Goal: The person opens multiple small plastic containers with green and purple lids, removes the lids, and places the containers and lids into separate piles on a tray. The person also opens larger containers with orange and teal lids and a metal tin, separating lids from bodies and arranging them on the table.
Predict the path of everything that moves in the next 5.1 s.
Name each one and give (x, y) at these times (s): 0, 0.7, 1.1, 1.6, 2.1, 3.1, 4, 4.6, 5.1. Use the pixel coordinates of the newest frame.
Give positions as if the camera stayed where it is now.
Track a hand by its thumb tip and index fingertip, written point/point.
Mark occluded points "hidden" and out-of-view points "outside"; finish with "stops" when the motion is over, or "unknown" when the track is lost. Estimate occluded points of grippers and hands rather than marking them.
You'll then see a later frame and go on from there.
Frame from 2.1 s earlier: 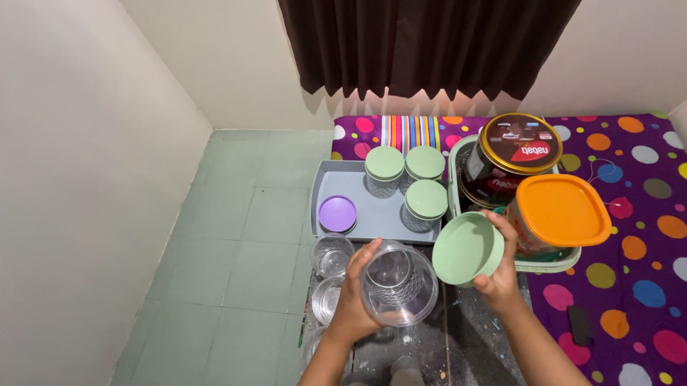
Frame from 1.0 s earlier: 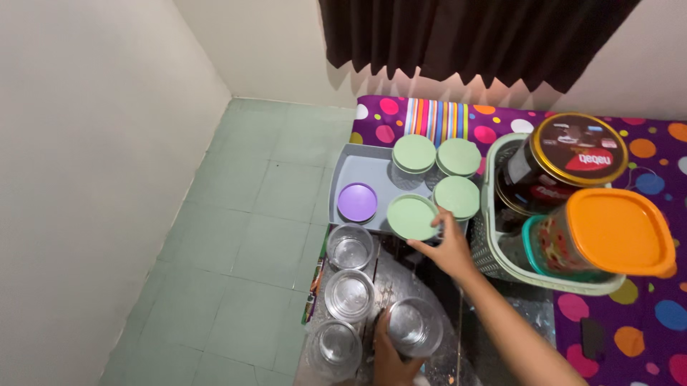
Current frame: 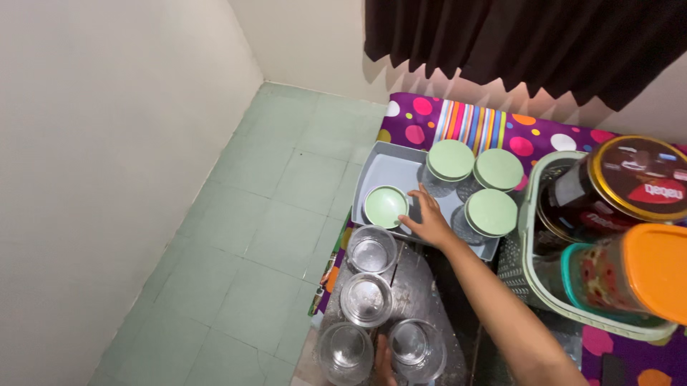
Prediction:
clear plastic jar: (442, 177) (442, 177) (442, 177) (429, 177) (429, 164) (445, 302) (444, 327) (455, 298) (435, 296)
round green lid: (451, 159) (451, 159) (451, 159) (437, 160) (438, 147) (475, 270) (505, 305) (551, 297) (486, 332)
left hand: (428, 364)/(409, 333) (455, 350)/(446, 315) (429, 195)/(410, 157) (429, 194)/(427, 158) (442, 191)/(425, 133) (472, 316)/(453, 245) (439, 333)/(458, 263) (448, 339)/(441, 254) (430, 330)/(432, 264)
right hand: (399, 219)/(409, 195) (455, 294)/(465, 273) (445, 189)/(461, 154) (427, 182)/(445, 142) (430, 165)/(451, 126) (465, 297)/(464, 235) (504, 348)/(472, 256) (551, 321)/(591, 270) (473, 354)/(508, 351)

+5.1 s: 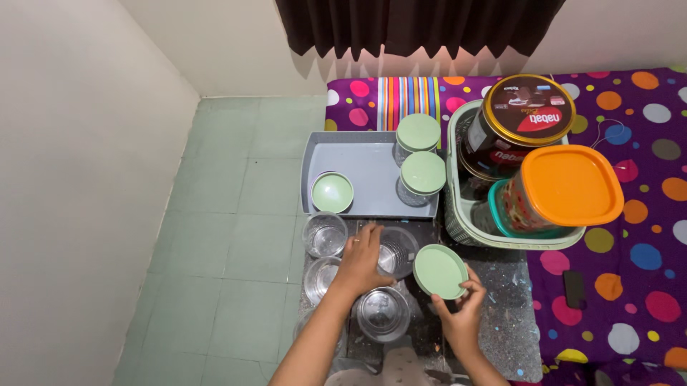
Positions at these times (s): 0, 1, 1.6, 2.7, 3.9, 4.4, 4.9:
clear plastic jar: (393, 253) (373, 250) stops
round green lid: (441, 271) (357, 179) (336, 181) (330, 189) stops
clear plastic jar: (412, 149) (412, 149) (412, 149) (409, 144) (380, 229) (391, 250) (390, 275)
round green lid: (418, 131) (418, 131) (418, 131) (417, 128) (389, 189) (398, 212) (401, 240)
left hand: (392, 284)/(380, 226) (328, 240)/(310, 214) (307, 246)/(291, 228) (401, 152)/(390, 123) (382, 217)/(386, 168) (409, 257)/(381, 201) (398, 276)/(393, 212)
right hand: (434, 294)/(463, 282) (363, 202)/(379, 186) (348, 201)/(353, 183) (400, 142)/(423, 103) (392, 209)/(369, 160) (384, 228)/(390, 186) (390, 260)/(385, 192)

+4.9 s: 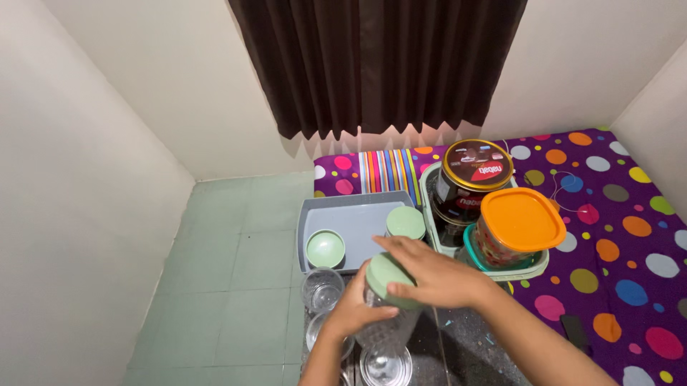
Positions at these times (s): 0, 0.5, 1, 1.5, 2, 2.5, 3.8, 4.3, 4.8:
clear plastic jar: (388, 316) (388, 345) (406, 297) (414, 275) (418, 276) (413, 284) stops
round green lid: (393, 279) (401, 299) (459, 241) (489, 259) (476, 316) (464, 313) (324, 239) stops
left hand: (395, 315)/(384, 258) (370, 312)/(394, 280) (414, 348)/(385, 255) (424, 310)/(392, 247) (420, 304)/(400, 252) (414, 307)/(395, 260) (310, 240)/(309, 242) (296, 240)/(294, 246) (378, 231)/(372, 202)
right hand: (385, 297)/(375, 238) (418, 325)/(366, 277) (483, 249)/(461, 197) (539, 268)/(485, 228) (500, 326)/(483, 299) (476, 331)/(493, 295) (334, 262)/(322, 218) (349, 249)/(338, 202) (399, 239)/(393, 190)

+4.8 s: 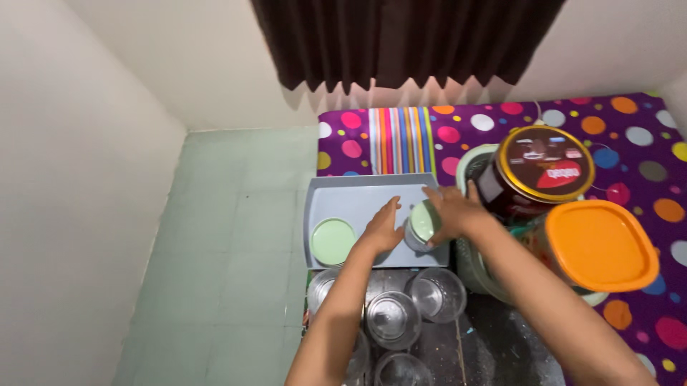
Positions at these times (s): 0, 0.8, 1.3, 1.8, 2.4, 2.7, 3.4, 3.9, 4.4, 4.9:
clear plastic jar: (422, 232) (409, 219) (390, 358) (414, 357) (426, 357) outside outside (473, 365) (459, 355) (455, 349)
round green lid: (428, 220) (415, 197) (420, 338) (437, 337) (451, 333) outside outside (527, 358) (514, 345) (508, 342)
left hand: (404, 231)/(398, 195) (432, 251)/(397, 189) (358, 330)/(435, 323) (419, 366)/(430, 295) (439, 384)/(425, 294) outside/(471, 331) outside/(471, 362) outside/(439, 351) outside/(433, 371) outside
right hand: (431, 248)/(427, 186) (408, 220)/(420, 175) outside/(382, 283) (418, 373)/(398, 313) (454, 383)/(437, 296) outside/(484, 329) outside/(570, 357) (564, 369)/(522, 334) (548, 356)/(513, 322) outside/(529, 295)

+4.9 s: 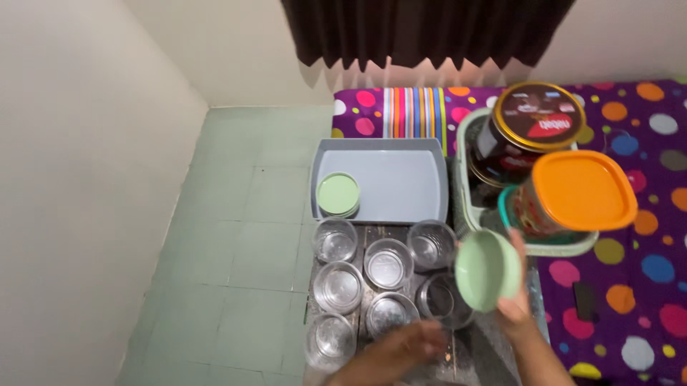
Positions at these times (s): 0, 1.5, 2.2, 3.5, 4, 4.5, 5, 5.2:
round green lid: (486, 270) (336, 191) (340, 186) stops
clear patterned square container: (545, 208) (545, 208) (545, 208) (495, 255) (460, 276) (465, 278) (464, 273) (476, 278)
orange square lid: (584, 190) (584, 190) (584, 190) (543, 228) (510, 251) (509, 254) (505, 263) (510, 223)
left hand: (425, 341)/(432, 324) (322, 185)/(314, 180) (475, 268)/(458, 229) (484, 174)/(506, 177) (456, 205)/(476, 205) (450, 208)/(472, 206) (450, 211)/(468, 213) (467, 227)/(487, 230)
right hand: (500, 302)/(511, 231) (350, 205)/(349, 170) (496, 262)/(510, 240) (549, 182)/(525, 176) (477, 197)/(476, 199) (461, 186)/(467, 196) (458, 188)/(468, 203) (480, 158)/(481, 172)

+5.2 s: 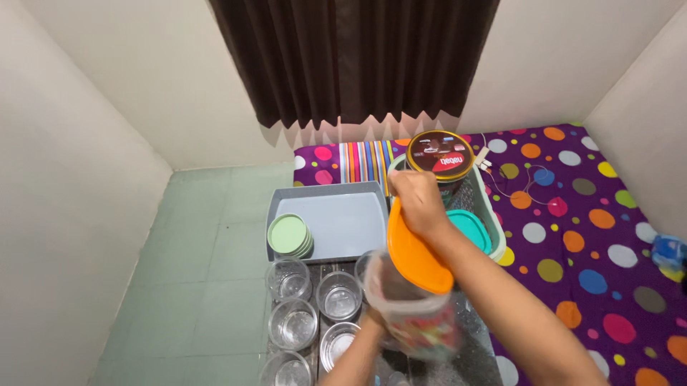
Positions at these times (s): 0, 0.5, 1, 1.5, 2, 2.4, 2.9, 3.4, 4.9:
clear patterned square container: (413, 306) (401, 272) (440, 296) (482, 316) (476, 303) (480, 300) stops
orange square lid: (416, 250) (471, 247) (530, 353) outside (529, 365) (540, 368) (430, 293) (298, 194) (292, 194)
left hand: (396, 259)/(415, 260) (360, 254)/(381, 248) (418, 269)/(419, 259) (449, 306)/(442, 291) (477, 329)/(456, 289) (473, 328)/(456, 296) (393, 298)/(401, 296) (271, 194)/(267, 177) (288, 184)/(286, 178)
right hand: (384, 199)/(390, 210) (470, 179)/(479, 200) (476, 278)/(474, 281) (521, 311)/(532, 324) (507, 297)/(512, 308) (525, 293)/(538, 315) (469, 272)/(470, 282) (330, 192)/(328, 194) (323, 185)/(325, 187)

